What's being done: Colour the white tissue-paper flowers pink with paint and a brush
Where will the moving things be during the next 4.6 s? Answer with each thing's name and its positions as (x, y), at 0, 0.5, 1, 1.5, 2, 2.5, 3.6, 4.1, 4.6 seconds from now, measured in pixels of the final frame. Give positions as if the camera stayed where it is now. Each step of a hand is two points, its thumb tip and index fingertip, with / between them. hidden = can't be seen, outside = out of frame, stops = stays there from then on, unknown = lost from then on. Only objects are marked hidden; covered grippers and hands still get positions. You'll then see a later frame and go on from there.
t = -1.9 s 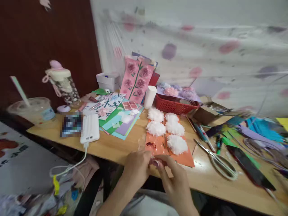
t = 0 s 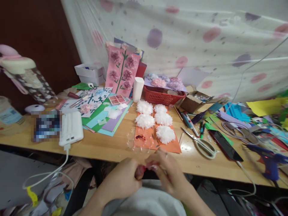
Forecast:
pink lip gloss tube: (140, 170) (132, 137) stops
lip gloss applicator cap: (150, 167) (153, 143) (148, 145) (147, 148) (147, 148) (149, 144) (147, 146) (148, 147) (151, 143)
left hand: (133, 178)/(135, 178) (142, 157)/(133, 135) (142, 152)/(135, 135) (141, 148)/(135, 136) (138, 148)/(134, 137) (142, 150)/(134, 137) (141, 148)/(134, 137) (142, 148)/(134, 138) (143, 152)/(134, 138)
right hand: (156, 164)/(151, 167) (150, 142)/(152, 144) (145, 144)/(148, 147) (146, 146)/(147, 151) (146, 148)/(147, 153) (149, 145)/(147, 143) (147, 149)/(144, 148) (148, 150)/(144, 149) (154, 148)/(148, 146)

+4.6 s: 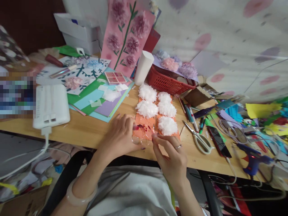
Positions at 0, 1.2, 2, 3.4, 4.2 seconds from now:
pink lip gloss tube: (134, 127) (136, 127) (162, 124) (198, 153) (208, 150)
lip gloss applicator cap: (155, 136) (170, 140) (158, 145) hidden hidden
left hand: (142, 143)/(135, 128) (144, 138)/(133, 128) (132, 143)/(138, 148) (153, 146)/(156, 154) (165, 135)/(163, 141)
right hand: (157, 142)/(152, 140) (169, 142)/(170, 136) (157, 151)/(159, 144) (175, 140)/(174, 167) (178, 137)/(180, 160)

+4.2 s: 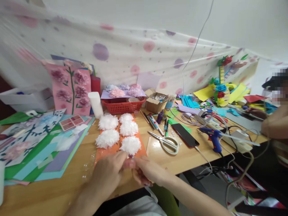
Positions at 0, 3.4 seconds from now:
pink lip gloss tube: (129, 163) (40, 148)
left hand: (120, 159)/(122, 167) (105, 146)/(104, 142)
right hand: (131, 155)/(137, 179) (150, 146)/(153, 151)

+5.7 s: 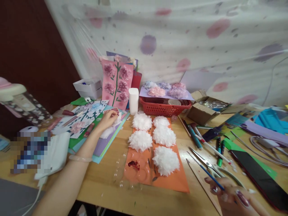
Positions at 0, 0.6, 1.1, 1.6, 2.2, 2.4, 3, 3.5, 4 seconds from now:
thin blue paintbrush: hidden (210, 176) (186, 160) (149, 141) (139, 140) (139, 137) (127, 116) (138, 194) outside
small white tissue scrap: (121, 120) (121, 120) (120, 118) (127, 140) (121, 138) (118, 137) (89, 133) (102, 154) (131, 187)
left hand: (120, 115)/(118, 116) (115, 113)/(113, 114) (120, 119)/(121, 116) (132, 137)/(131, 136) (126, 136)/(126, 136) (120, 134)/(121, 135) (88, 133)/(89, 124) (101, 152)/(103, 149) (135, 181)/(133, 167)

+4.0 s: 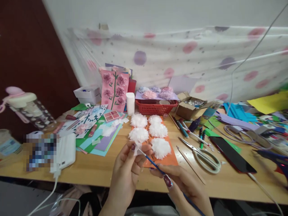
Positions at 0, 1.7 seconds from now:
thin blue paintbrush: (166, 178) (176, 181)
left hand: (139, 146)/(136, 144) (140, 155)/(139, 157)
right hand: (165, 179)/(158, 172) (175, 172)/(173, 198)

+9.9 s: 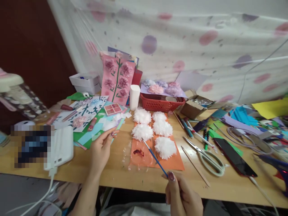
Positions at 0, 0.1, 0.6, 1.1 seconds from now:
thin blue paintbrush: (160, 165) (158, 165) (158, 176) (167, 187)
left hand: (114, 133)/(116, 129) (114, 133)/(117, 129) (119, 135)/(120, 129) (138, 169)/(134, 171)
right hand: (170, 175)/(161, 180) (168, 175)/(160, 179) (181, 177)/(174, 175) (185, 188)/(175, 182)

